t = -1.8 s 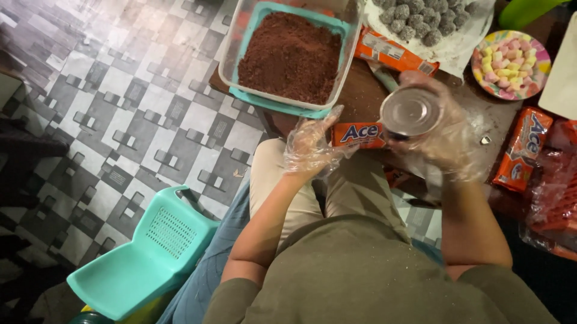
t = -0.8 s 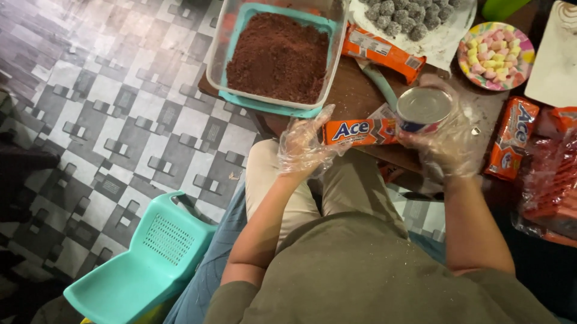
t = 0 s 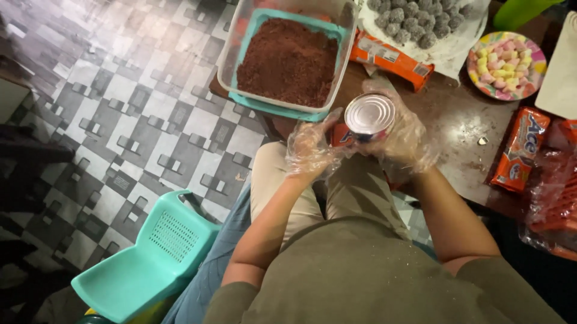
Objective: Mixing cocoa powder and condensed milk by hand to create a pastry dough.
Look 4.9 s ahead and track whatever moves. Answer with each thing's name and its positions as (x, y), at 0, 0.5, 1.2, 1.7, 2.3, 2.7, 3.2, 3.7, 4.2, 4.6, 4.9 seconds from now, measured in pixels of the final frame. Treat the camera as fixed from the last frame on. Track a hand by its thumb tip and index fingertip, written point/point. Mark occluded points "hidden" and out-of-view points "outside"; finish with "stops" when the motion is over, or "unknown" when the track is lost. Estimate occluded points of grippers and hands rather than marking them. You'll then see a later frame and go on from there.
condensed milk can: (370, 119) (363, 115) (361, 109) (365, 105) (364, 105) (370, 102) (371, 118) (368, 119) (358, 107) (385, 109) (384, 122)
left hand: (352, 149)/(341, 113) (346, 153)/(335, 117) (347, 148)/(332, 118) (343, 144)/(337, 123) (337, 138)/(336, 129) (337, 137)/(330, 132) (336, 139)/(327, 128) (337, 126)/(328, 133) (336, 138)/(328, 133) (337, 136)/(330, 136) (347, 144)/(342, 132)
right hand: (360, 134)/(387, 82) (343, 134)/(367, 79) (342, 131)/(370, 75) (335, 128)/(364, 69) (349, 133)/(380, 68) (344, 137)/(368, 71) (348, 147)/(375, 80) (351, 144)/(378, 79) (339, 138)/(364, 75) (357, 141)/(384, 81) (364, 150)/(392, 90)

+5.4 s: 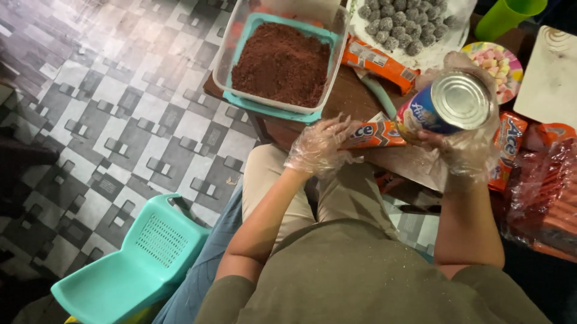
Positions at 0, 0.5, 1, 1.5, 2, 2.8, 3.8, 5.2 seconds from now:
condensed milk can: (444, 107) (444, 110) (406, 106) (379, 115) (359, 120) (350, 117) (417, 110) (428, 104)
orange Ace biscuit pack: (374, 135) (372, 130) (362, 138) (352, 138) (346, 139) (345, 138) (357, 133) (363, 128)
left hand: (356, 157)/(357, 123) (341, 122)/(350, 122) (356, 136)/(345, 131) (345, 156)/(332, 115) (336, 149)/(318, 123) (328, 158)/(323, 153) (322, 136)/(326, 146) (338, 144)/(331, 135)
right hand: (420, 129)/(470, 70) (414, 133)/(469, 79) (372, 138)/(401, 83) (353, 142)/(389, 77) (339, 140)/(370, 79) (325, 150)/(346, 95) (395, 140)/(430, 76) (402, 128)/(432, 75)

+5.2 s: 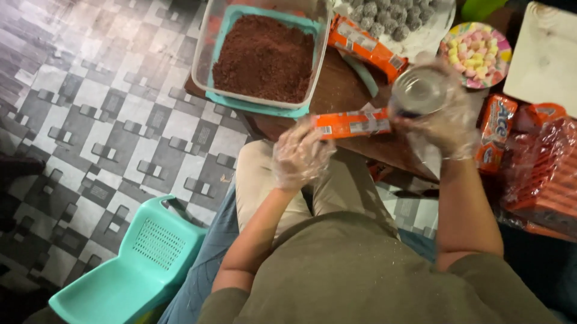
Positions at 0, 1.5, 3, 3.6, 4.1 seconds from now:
condensed milk can: (417, 95) (348, 105) (362, 113) (390, 108) (410, 107)
orange Ace biscuit pack: (352, 123) (338, 127) (344, 126) (351, 126) (355, 122)
left hand: (328, 141)/(319, 133) (330, 146)/(316, 114) (324, 142)/(319, 143) (324, 140)/(319, 144) (321, 134)/(317, 126)
right hand: (392, 122)/(420, 65) (347, 136)/(350, 72) (352, 144)/(368, 78) (377, 139)/(390, 75) (401, 138)/(414, 75)

